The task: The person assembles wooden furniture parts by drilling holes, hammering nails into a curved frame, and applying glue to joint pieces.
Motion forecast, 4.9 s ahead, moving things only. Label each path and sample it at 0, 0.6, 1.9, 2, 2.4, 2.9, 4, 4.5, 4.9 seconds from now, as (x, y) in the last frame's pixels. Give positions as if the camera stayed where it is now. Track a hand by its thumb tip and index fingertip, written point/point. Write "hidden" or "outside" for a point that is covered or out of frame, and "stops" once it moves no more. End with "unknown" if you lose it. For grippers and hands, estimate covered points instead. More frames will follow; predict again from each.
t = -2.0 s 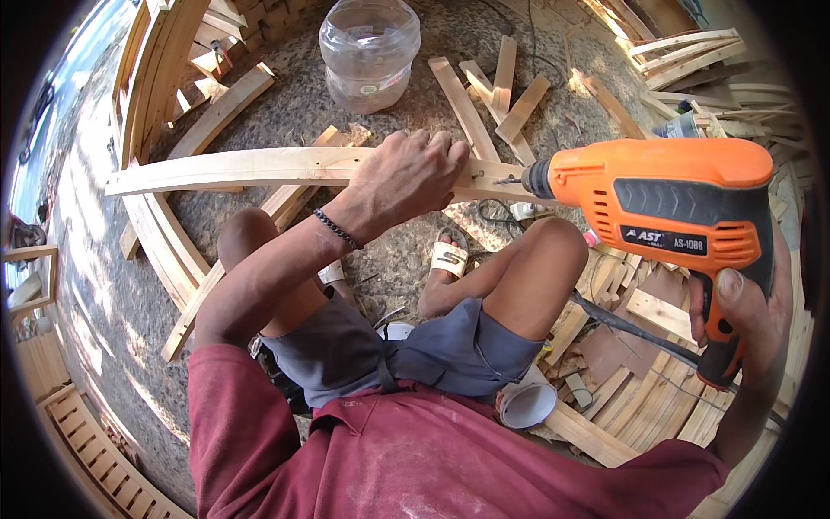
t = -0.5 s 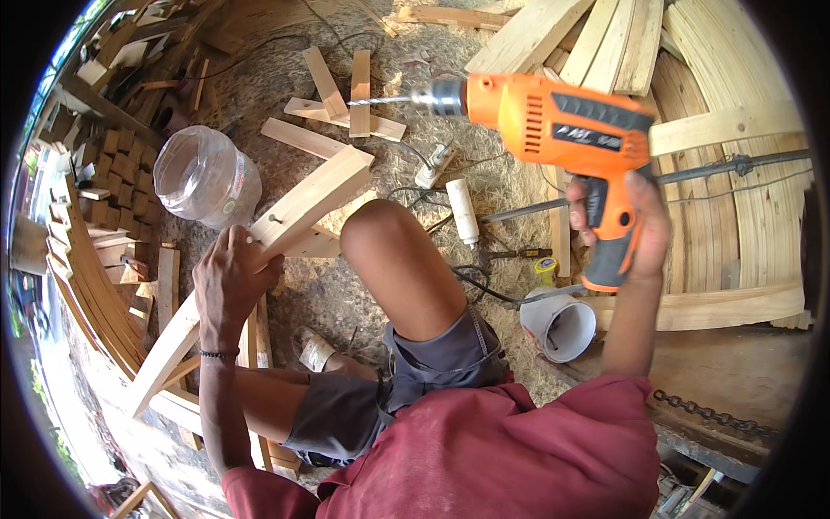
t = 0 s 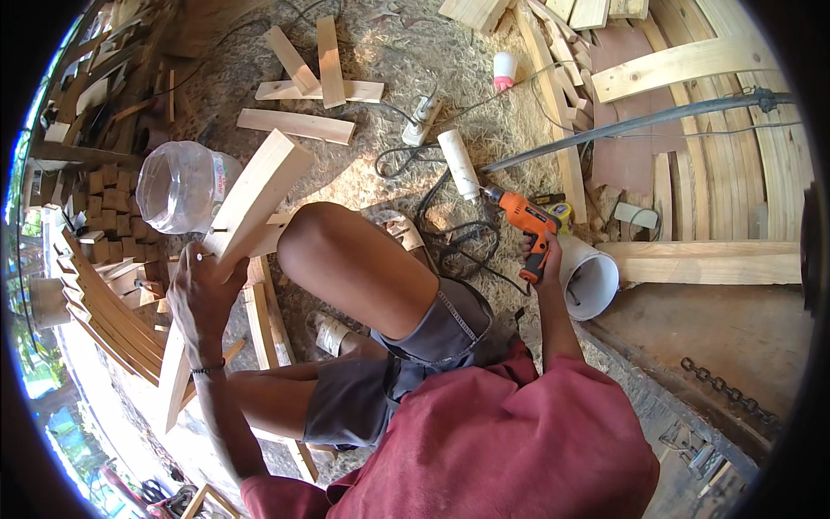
curved wooden frame: (223, 240) (217, 251) (194, 306) (192, 308) (188, 316) (193, 312) (194, 321) (202, 301) (202, 301)
left hand: (239, 259)/(206, 258) (236, 263)/(202, 259) (243, 259)/(207, 246) (243, 258)/(207, 245) (243, 257)/(209, 248) (244, 259)/(210, 248) (245, 252)/(209, 239) (277, 256)/(262, 247) (264, 238)/(262, 224)
right hand: (548, 229)/(532, 228) (538, 240)/(522, 237) (144, 390)/(161, 385) (170, 487)/(186, 489) (240, 210)/(225, 167) (281, 210)/(246, 173) (276, 209)/(256, 162) (284, 201)/(252, 165) (280, 201)/(250, 167)

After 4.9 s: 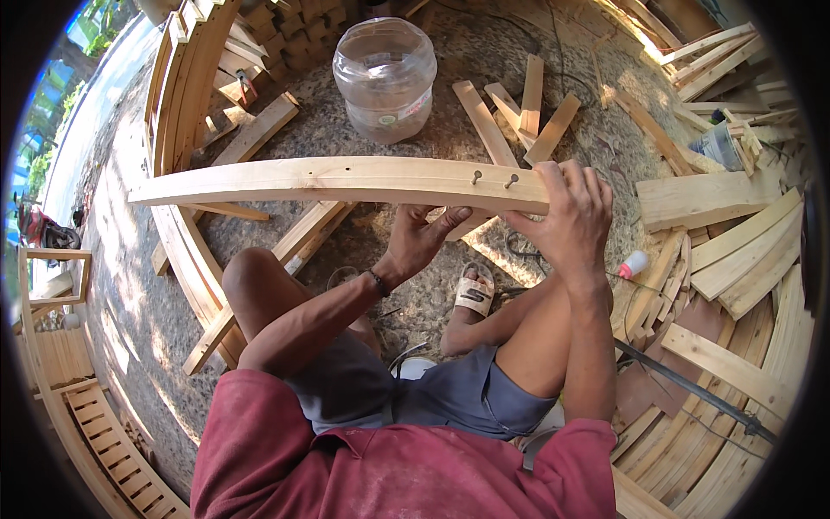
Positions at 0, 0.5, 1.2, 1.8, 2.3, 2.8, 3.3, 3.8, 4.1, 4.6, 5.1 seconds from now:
curved wooden frame: (348, 178) (348, 176) (365, 171) (446, 175) (436, 182) (447, 172) (425, 179) (384, 177) (361, 176) stops
claw hammer: hidden hidden hidden (573, 361) (573, 361) (573, 361) hidden hidden hidden (593, 367) (676, 259)
left hand: (468, 212)/(468, 198) (467, 212)/(468, 200) (445, 205)/(445, 144) (441, 197)/(430, 162) (440, 208)/(428, 168) (436, 193)/(419, 167) (448, 207)/(437, 166) (453, 209)/(441, 170) stops
right hand: (516, 212)/(540, 173) (514, 212)/(539, 172) (503, 212)/(540, 170) (501, 201)/(534, 164) (648, 354)/(661, 346) (565, 395)/(573, 397) (556, 364)/(562, 359) (561, 373)/(570, 367) (562, 386)/(575, 386) (578, 382)/(586, 382) (651, 315)/(650, 295)

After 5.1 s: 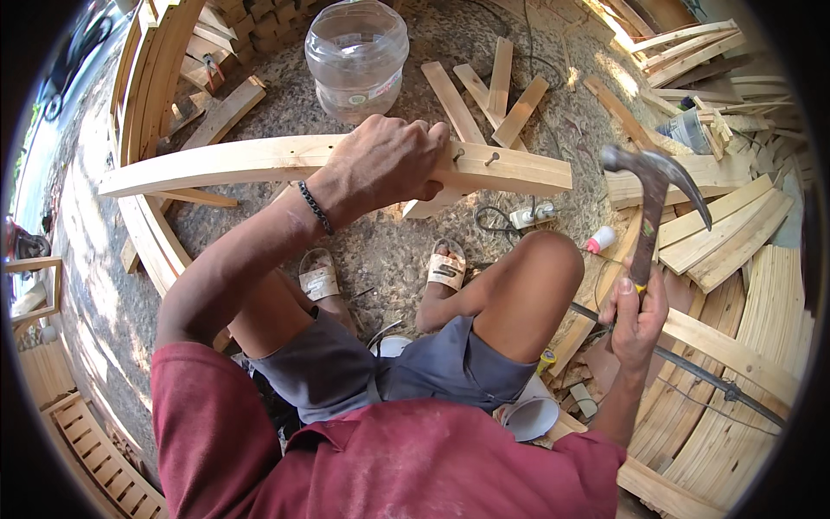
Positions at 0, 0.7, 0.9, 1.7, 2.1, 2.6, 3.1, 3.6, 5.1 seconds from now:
curved wooden frame: (331, 156) (326, 157) (321, 158) (316, 163) (319, 168) (321, 164) (323, 155) (320, 156) (319, 162)
claw hammer: (648, 227) (799, 319) (798, 288) (771, 177) (566, 217) (535, 208) (532, 196) (534, 201) (795, 305)
left hand: (429, 188)/(416, 148) (433, 191)/(419, 153) (427, 191)/(413, 154) (427, 191)/(411, 157) (430, 190)/(418, 150) (425, 194)/(423, 155) (442, 192)/(433, 170) (444, 186)/(443, 174) (451, 192)/(450, 174)
right hand: (626, 280)/(624, 263) (780, 258)/(764, 233) (652, 260)/(637, 246) (733, 255)/(706, 240) (559, 249)/(560, 252) (531, 242)/(537, 250) (526, 233)/(534, 236) (526, 233)/(526, 241) (792, 306)/(768, 250)

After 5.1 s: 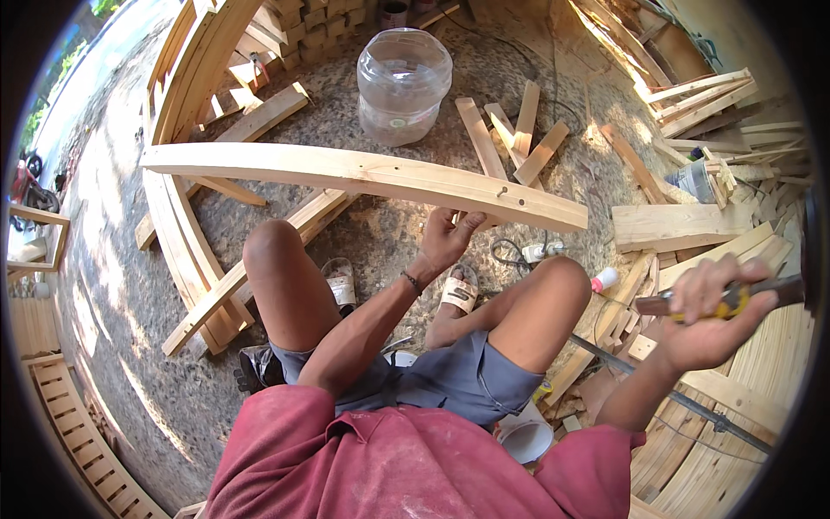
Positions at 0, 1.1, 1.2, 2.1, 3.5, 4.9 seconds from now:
claw hammer: (765, 292) (717, 225) (617, 206) (743, 241) (616, 196) (561, 217)
right hand: (768, 302)/(743, 259) (703, 273)/(684, 254) (609, 242)/(610, 241) (722, 270)/(691, 247) (606, 240)/(588, 248) (569, 256)/(565, 264)

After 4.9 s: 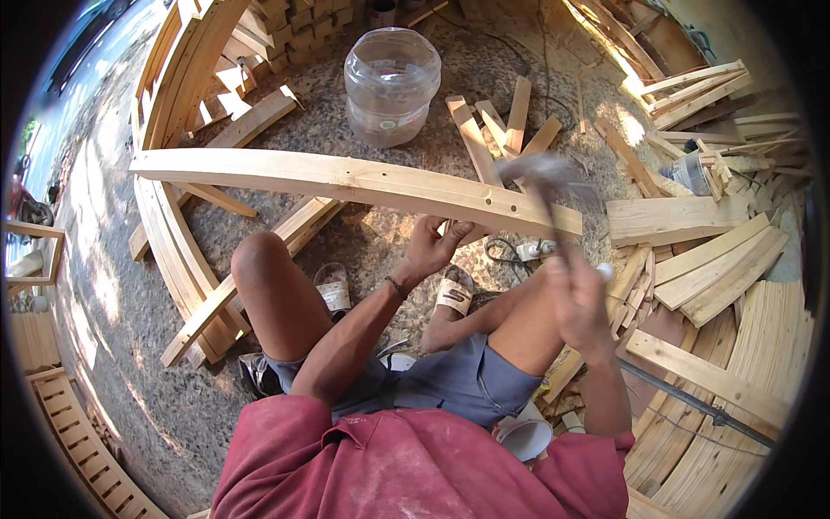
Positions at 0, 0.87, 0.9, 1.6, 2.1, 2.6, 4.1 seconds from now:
curved wooden frame: (361, 180) (359, 185) (357, 186) (354, 189) (333, 180) (343, 183) (369, 198)
claw hammer: (552, 223) (537, 233) (549, 225) (534, 233) (536, 229) (528, 237) (552, 253)
left hand: (469, 227)/(470, 215) (472, 230)/(472, 218) (470, 231)/(470, 218) (469, 234)/(468, 225) (473, 231)/(472, 216) (433, 276)/(438, 225) (420, 228)/(398, 190)
right hand: (561, 263)/(557, 270) (546, 272)/(543, 271) (565, 272)/(557, 268) (535, 266)/(537, 282) (534, 266)/(531, 276) (527, 272)/(526, 281) (555, 287)/(552, 298)

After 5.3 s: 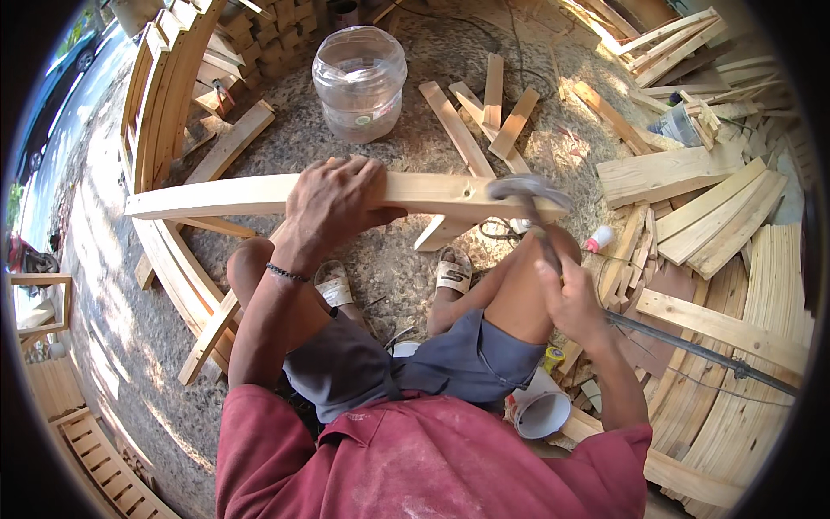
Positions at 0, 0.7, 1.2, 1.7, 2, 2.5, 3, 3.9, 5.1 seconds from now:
curved wooden frame: (350, 192) (351, 193) (383, 167) (357, 135) (376, 139) (303, 207) (262, 231) (265, 212) (275, 248)
claw hammer: (542, 235) (575, 229) (556, 297) (470, 334) (469, 328) (489, 288) (543, 157) (352, 121) (363, 166)
left hand: (400, 211)/(373, 181) (394, 214)/(375, 179) (374, 198)/(371, 154) (354, 173)/(331, 143) (365, 181)/(345, 147) (290, 219)/(259, 201) (314, 229)/(280, 215) (385, 286)/(384, 282) (252, 311)/(252, 301)
right hand: (582, 269)/(576, 271) (563, 261)/(551, 281) (547, 309)/(543, 322) (464, 341)/(471, 346) (462, 338)/(471, 340) (546, 302)/(548, 302) (522, 202)/(508, 192) (354, 156)/(352, 156) (373, 206)/(373, 196)

